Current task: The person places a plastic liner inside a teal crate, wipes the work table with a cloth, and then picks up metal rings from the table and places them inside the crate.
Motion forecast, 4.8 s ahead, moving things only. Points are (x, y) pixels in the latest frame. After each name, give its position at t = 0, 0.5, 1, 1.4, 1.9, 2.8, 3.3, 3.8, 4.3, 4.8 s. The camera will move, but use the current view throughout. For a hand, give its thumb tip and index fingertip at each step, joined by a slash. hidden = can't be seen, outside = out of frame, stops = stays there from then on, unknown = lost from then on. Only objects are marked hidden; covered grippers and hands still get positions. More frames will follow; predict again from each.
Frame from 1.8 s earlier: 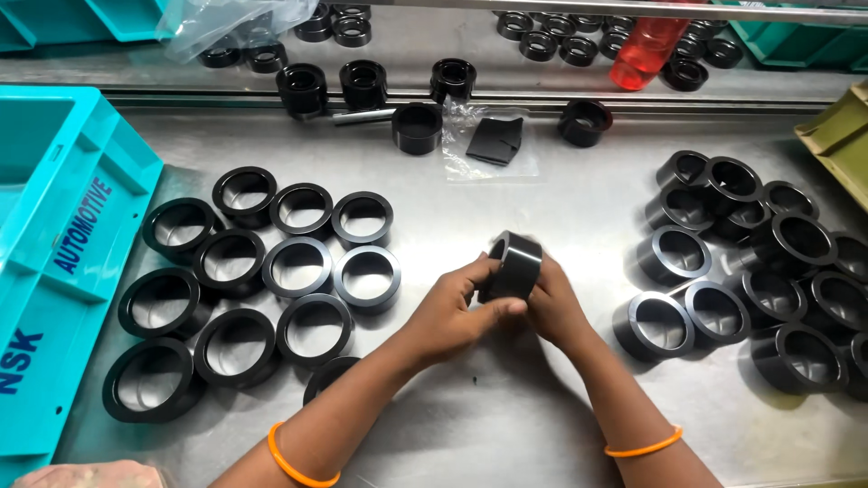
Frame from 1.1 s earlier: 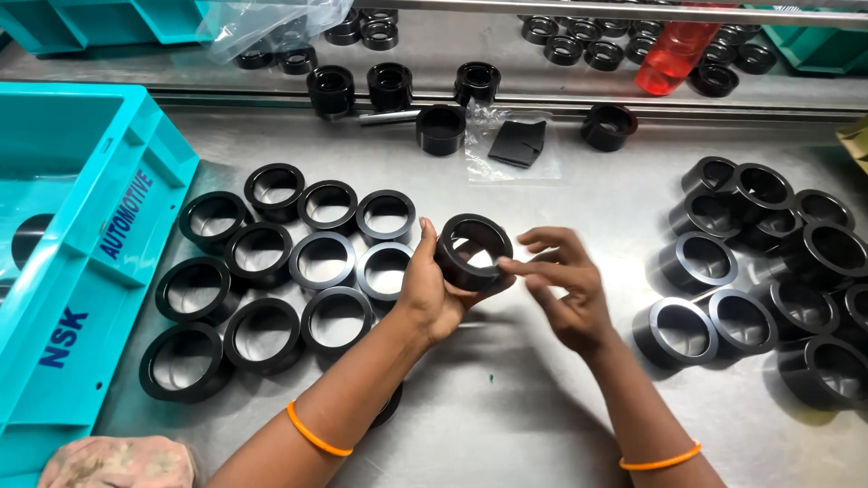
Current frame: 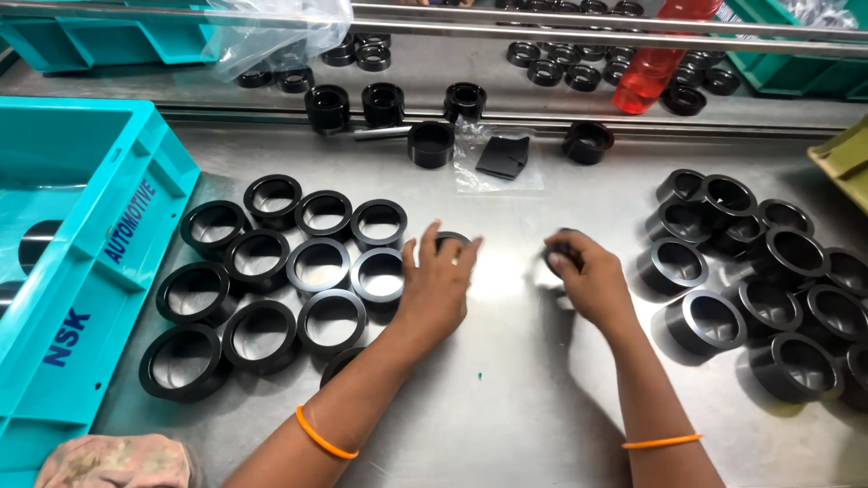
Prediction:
black metal ring: (564, 255) (503, 281) (503, 284) (490, 289) (439, 270) (459, 310) (441, 291) (441, 291) (441, 291) hidden
black metal ring: (671, 267) (671, 267) (671, 267) (671, 267) (671, 267) (659, 260) (517, 290) (510, 290) (501, 287) (474, 267)
left hand: (473, 287)/(484, 245) (515, 307)/(513, 290) (511, 319)/(513, 304) (496, 309)/(504, 298) (396, 234)/(462, 243) (485, 337)/(488, 278) (486, 291)/(494, 282) (512, 333)/(519, 304) (505, 331)/(508, 297) (417, 247)/(469, 264)
right hand: (557, 263)/(558, 242) (501, 289)/(487, 275) (495, 297)/(489, 279) (492, 294)/(487, 255) (462, 313)/(448, 279) (610, 260)/(636, 236) (538, 283)/(521, 247) (504, 286)/(496, 260) (493, 294)/(484, 272) (474, 297)/(484, 244)

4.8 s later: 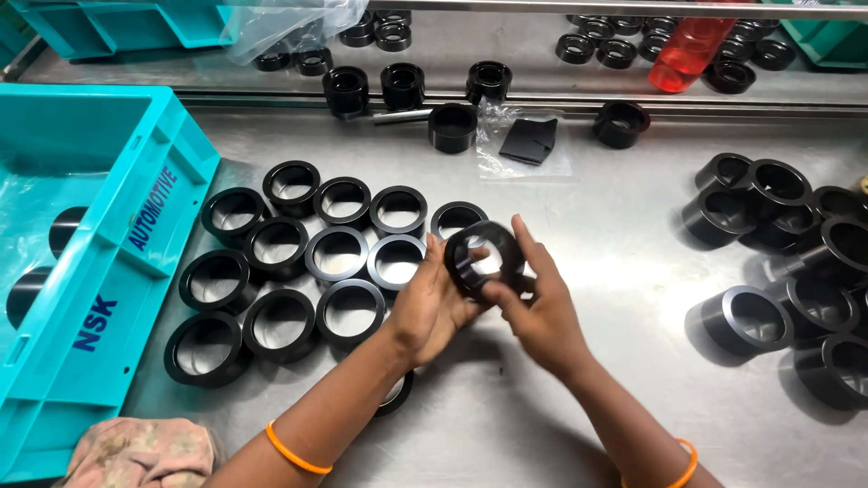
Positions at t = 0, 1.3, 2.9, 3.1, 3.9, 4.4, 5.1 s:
black metal ring: (458, 224) (458, 224) hidden (290, 207) (79, 246) hidden hidden
black metal ring: hidden (409, 263) (68, 306) (59, 314) (64, 313) hidden hidden
black metal ring: (484, 259) (482, 293) hidden (275, 181) (9, 217) hidden hidden
black metal ring: (397, 264) hidden (134, 305) (126, 309) (128, 319) hidden hidden
black metal ring: (206, 350) (206, 350) (206, 350) (206, 350) (206, 350) (206, 350) (204, 378)
black metal ring: (384, 382) (384, 382) (384, 382) (384, 382) (384, 382) (384, 382) (387, 348)
left hand: (427, 236)/(482, 255) (443, 284)/(433, 238) (103, 274)/(90, 274) (93, 282)/(95, 286) (85, 280)/(74, 276) (45, 271)/outside (224, 403)/(209, 386)
right hand: (486, 290)/(498, 234) (485, 332)/(492, 311) unknown

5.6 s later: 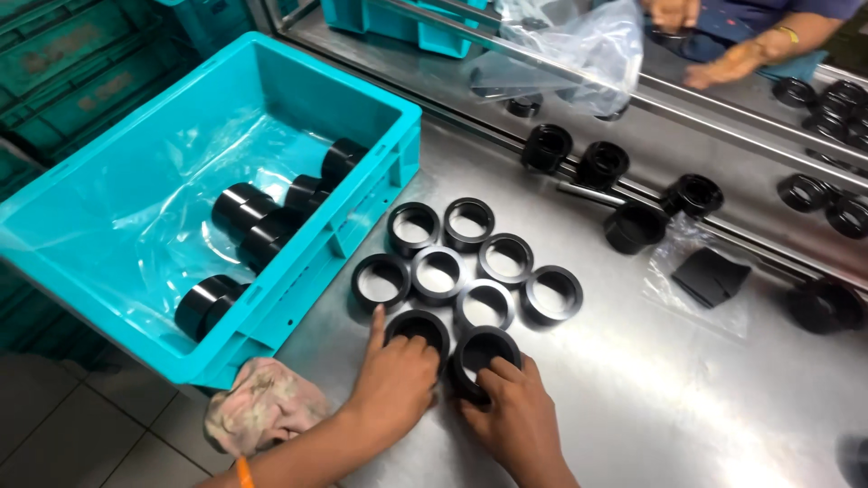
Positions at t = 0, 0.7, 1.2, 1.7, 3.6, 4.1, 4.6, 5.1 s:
black metal ring: (416, 336) (313, 124) (332, 138) (333, 181) hidden hidden hidden hidden
black metal ring: (416, 358) (323, 119) (323, 160) (338, 199) hidden hidden hidden hidden
black metal ring: (480, 377) (527, 303) (356, 112) (362, 153) hidden hidden hidden hidden
black metal ring: (486, 359) (550, 287) (331, 83) (336, 132) hidden hidden hidden hidden
black metal ring: (484, 308) (484, 308) (484, 308) (484, 308) hidden (174, 225) (192, 258) hidden
black metal ring: (552, 294) (552, 294) (552, 294) hidden hidden (203, 249) (213, 285) hidden
left hand: (434, 388)/(428, 367) (331, 162)/(312, 150) (333, 136)/(324, 129) (332, 146)/(329, 147) (326, 157)/(314, 155) (274, 130)/(281, 154) (271, 141)/(255, 152) (358, 229)/(321, 200)
right hand: (463, 408)/(480, 389) (529, 322)/(542, 290) (326, 134)/(326, 80) (320, 160)/(329, 148) unknown

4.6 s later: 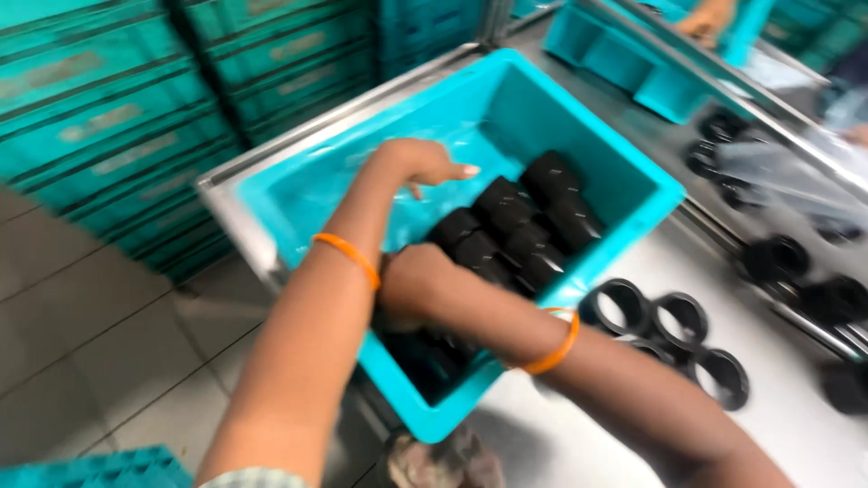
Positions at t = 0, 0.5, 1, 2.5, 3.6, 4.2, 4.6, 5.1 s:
black metal ring: (571, 367) (571, 367) (579, 362) (414, 170) (409, 196) hidden hidden hidden
black metal ring: (617, 308) (617, 308) (617, 308) (426, 188) (418, 220) hidden hidden hidden
black metal ring: (646, 358) (633, 397) (728, 388) (740, 416) (451, 169) hidden hidden hidden
black metal ring: (716, 378) (716, 378) (716, 378) (692, 422) (461, 195) hidden hidden hidden
left hand: (477, 174)/(439, 172) (642, 350)/(607, 303) (603, 398)/(584, 377) (464, 178)/(436, 166) (434, 169)/(435, 176) (431, 157)/(419, 156) unknown
right hand: (378, 328)/(376, 295) (617, 423)/(633, 409) (700, 414)/(719, 404) (701, 444)/(719, 417) (443, 193)/(428, 153) outside outside outside

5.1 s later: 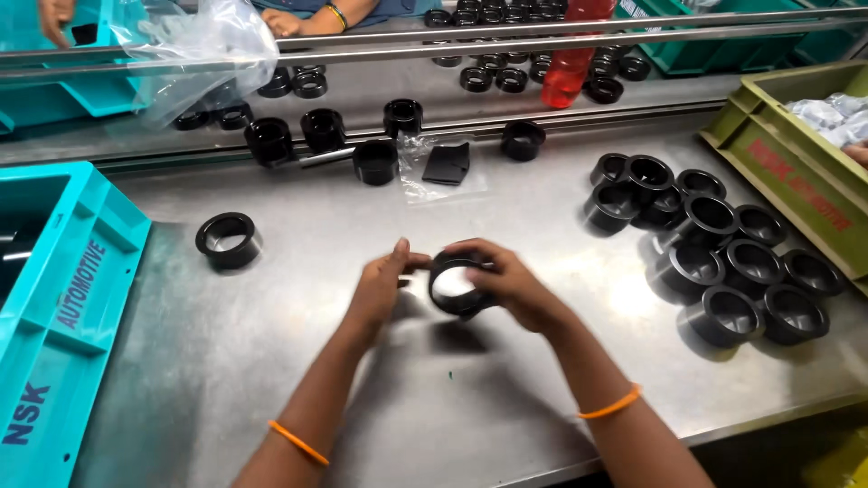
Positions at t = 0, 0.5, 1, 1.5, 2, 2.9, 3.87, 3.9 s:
black metal ring: (461, 282) (437, 277) (438, 277) (444, 278) (413, 274) (374, 294) (248, 298) (248, 298)
black metal ring: hidden hidden hidden (541, 239) (541, 239) (541, 239) (423, 280) (422, 279)
left hand: (402, 246)/(421, 260) (449, 302)/(452, 292) (444, 307)/(451, 294) (455, 315)/(454, 292) (368, 264)/(410, 267) (391, 298)/(347, 217) (449, 324)/(456, 298) (449, 323)/(457, 300)
right hand: (470, 271)/(451, 252) (436, 283)/(422, 279) (437, 282)/(430, 268) (442, 287)/(435, 277) (428, 288)/(425, 262) (531, 245)/(546, 230) (436, 289)/(432, 278) (438, 295)/(431, 273)

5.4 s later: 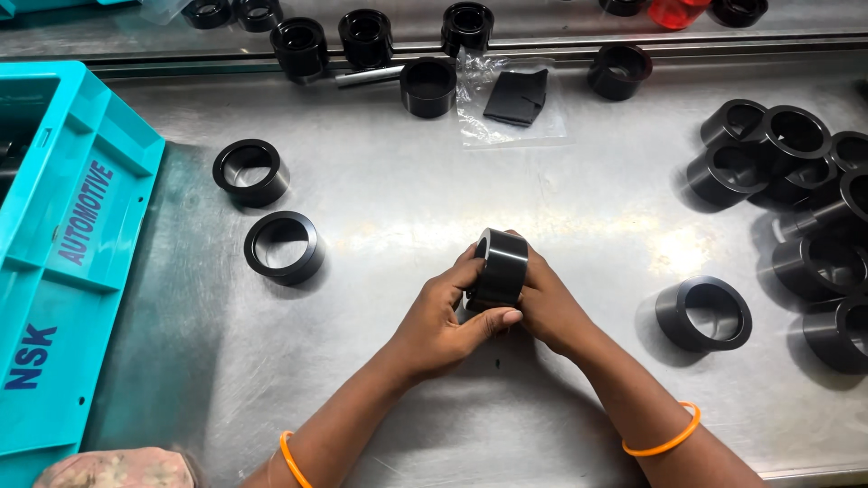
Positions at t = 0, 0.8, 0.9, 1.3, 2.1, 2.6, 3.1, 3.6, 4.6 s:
black metal ring: (498, 268) (504, 250) (525, 228) (618, 68) (626, 39) stops
black metal ring: (791, 138) (791, 138) (791, 138) (791, 138) (791, 138) (763, 140) (654, 224) (605, 234) (475, 245)
left hand: (521, 320)/(516, 293) (518, 324)/(505, 266) (515, 327)/(498, 253) (486, 309)/(487, 292) (487, 288)/(487, 286) (490, 287)/(490, 283) (485, 281)/(486, 276) (459, 264)/(461, 253) (494, 296)/(497, 268)
right hand: (491, 280)/(480, 260) (506, 242)/(499, 214) (511, 237)/(512, 196) (604, 86)/(626, 31) (836, 131)/outside (768, 155)/(790, 146) (672, 220)/(677, 210) (562, 214)/(560, 197) (477, 251)/(468, 258)

